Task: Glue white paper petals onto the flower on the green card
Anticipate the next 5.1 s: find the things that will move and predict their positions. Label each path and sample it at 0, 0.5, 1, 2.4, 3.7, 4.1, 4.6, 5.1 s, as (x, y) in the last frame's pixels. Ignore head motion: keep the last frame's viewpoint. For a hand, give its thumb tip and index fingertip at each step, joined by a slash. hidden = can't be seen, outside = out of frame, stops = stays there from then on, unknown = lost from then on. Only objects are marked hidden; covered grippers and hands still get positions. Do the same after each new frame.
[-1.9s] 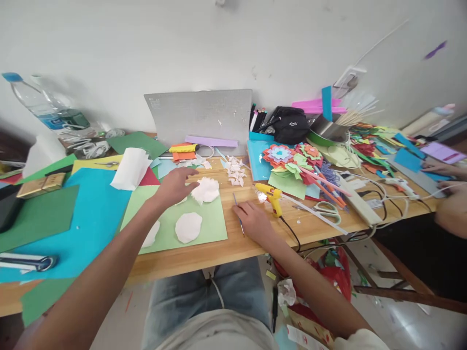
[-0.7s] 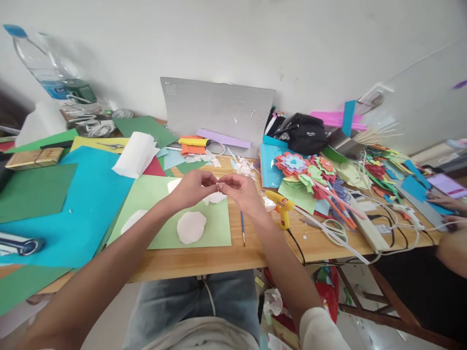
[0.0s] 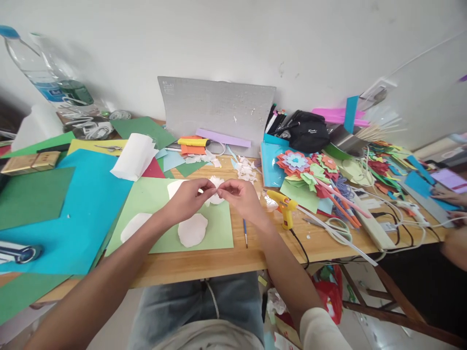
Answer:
yellow hot glue gun: (285, 204) (285, 204) (285, 204) (285, 204) (248, 204) (239, 202) stops
small white paper petal: (217, 190) (214, 194) (218, 187) (209, 183) stops
left hand: (217, 189)/(215, 196) (218, 194)/(214, 200) (221, 189)/(217, 192) (210, 182)/(206, 186) (204, 184)/(204, 185) stops
right hand: (218, 192)/(218, 194) (218, 194)/(216, 194) (221, 184)/(221, 185) (252, 202)/(247, 206) (242, 212)/(241, 217) (234, 208)/(233, 215) stops

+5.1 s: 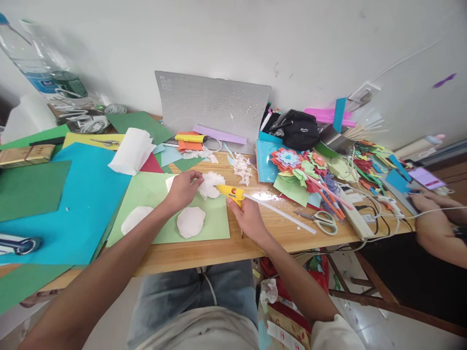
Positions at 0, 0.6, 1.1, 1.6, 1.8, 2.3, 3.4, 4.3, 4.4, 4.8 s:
yellow hot glue gun: (235, 193) (241, 194) (281, 198) stops
thin blue paintbrush: (242, 232) (242, 232) (242, 232) (242, 232) (242, 232) (245, 204) (239, 188) (229, 184) (229, 184) (233, 180)
small white paper petal: (204, 178) (204, 178) (211, 186) (210, 185) (210, 185) (211, 187) (210, 188) (209, 186) hidden hidden
left hand: (203, 179)/(202, 182) (203, 179)/(202, 183) (210, 186)/(209, 190) (209, 184)/(207, 188) (209, 184)/(207, 188) (209, 186)/(207, 190) (208, 186)/(206, 190) (206, 186)/(205, 187) (208, 186)/(206, 182) (206, 185)/(206, 182)
right hand: (230, 199)/(230, 206) (235, 199)/(232, 202) (274, 200)/(272, 197) (267, 208)/(273, 206) (280, 219)/(286, 214) (245, 209)/(242, 209) (230, 189)/(224, 190) (224, 186)/(219, 186) (224, 185)/(219, 185) (228, 182)/(224, 184)

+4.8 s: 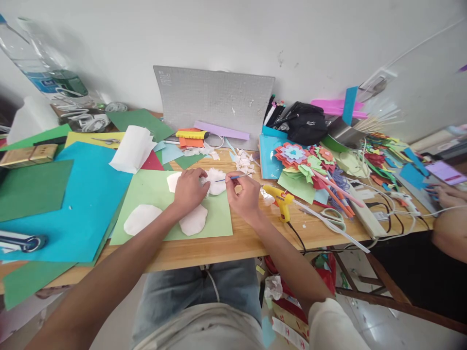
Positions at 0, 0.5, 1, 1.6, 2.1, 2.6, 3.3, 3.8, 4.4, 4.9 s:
thin blue paintbrush: (233, 177) (227, 180) (234, 180) (243, 212) (238, 215) stops
small white paper petal: hidden hidden hidden hidden hidden (245, 185) (229, 193) (225, 205) (224, 208) (223, 201)
left hand: (206, 182)/(207, 179) (210, 183)/(207, 181) (208, 183)/(206, 180) (216, 177)/(217, 171) (244, 174)/(241, 174) (243, 186)/(241, 188) (229, 194)/(226, 196) (225, 209)/(224, 207) (224, 209)/(221, 213) (225, 200)/(221, 204)
right hand: (229, 179)/(225, 181) (226, 181)/(221, 184) (231, 182)/(226, 184) (247, 218)/(238, 212) (251, 215)/(244, 209) (254, 196)/(251, 187) (232, 197)/(230, 194) (227, 207)/(225, 211) (227, 206)/(225, 208) (227, 198)/(224, 202)

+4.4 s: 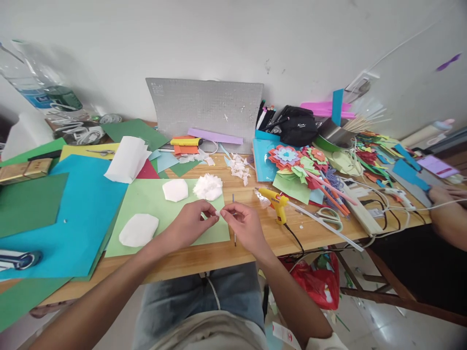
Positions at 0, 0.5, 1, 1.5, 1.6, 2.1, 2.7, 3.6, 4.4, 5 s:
yellow hot glue gun: (278, 199) (278, 199) (278, 199) (278, 199) (277, 200) (235, 201) (228, 200) (227, 202) (258, 199) (279, 198)
small white paper petal: (220, 214) (218, 207) (200, 189) (203, 192) stops
left hand: (219, 215)/(217, 219) (220, 206)/(216, 210) (198, 188)/(198, 192) stops
right hand: (222, 212)/(221, 214) (221, 203)/(219, 208) (274, 223)/(273, 221) (270, 206)/(274, 207) (271, 205)/(273, 206) (231, 208)/(228, 206) (225, 206)/(226, 203) (225, 207)/(226, 203) (253, 205)/(250, 209) (270, 203)/(272, 202)

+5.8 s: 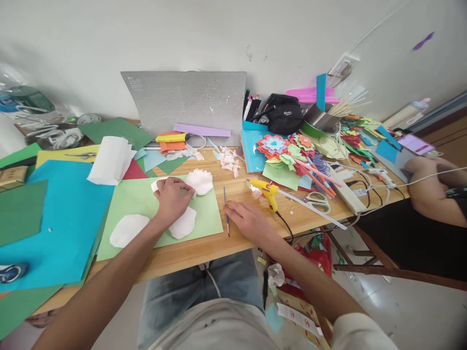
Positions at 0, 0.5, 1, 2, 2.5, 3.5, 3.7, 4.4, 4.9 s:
thin blue paintbrush: (226, 212) (227, 214) (227, 212) (212, 193) (215, 193) (201, 180) (202, 180) (204, 181) (215, 176)
right hand: (235, 216)/(226, 212) (229, 215)/(228, 215) (231, 205)/(227, 208) (209, 194)/(204, 195) (211, 193)/(205, 194) (202, 182)/(201, 188) (200, 181)/(203, 189) (205, 185)/(197, 187) (215, 178)/(212, 180)

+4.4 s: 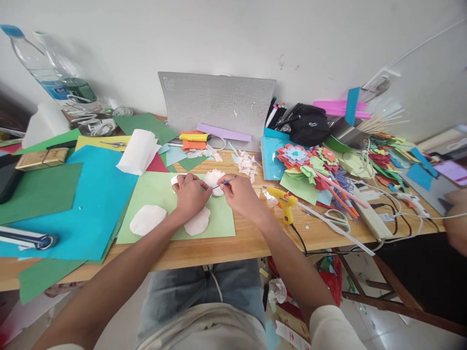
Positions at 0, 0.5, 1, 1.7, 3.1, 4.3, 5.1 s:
yellow hot glue gun: (286, 199) (286, 199) (286, 199) (286, 199) (284, 200) (236, 199) (236, 200)
thin blue paintbrush: (226, 182) (240, 178) (252, 213) (245, 223) stops
left hand: (210, 188)/(207, 192) (210, 187)/(208, 192) (205, 176)/(203, 176) (245, 166)/(244, 169) (208, 191)/(204, 194) stops
right hand: (224, 186)/(216, 187) (237, 180)/(233, 181) (252, 215)/(244, 208) (248, 219)/(239, 213) (273, 206)/(272, 200) (231, 205)/(230, 203) (231, 206)/(231, 205)

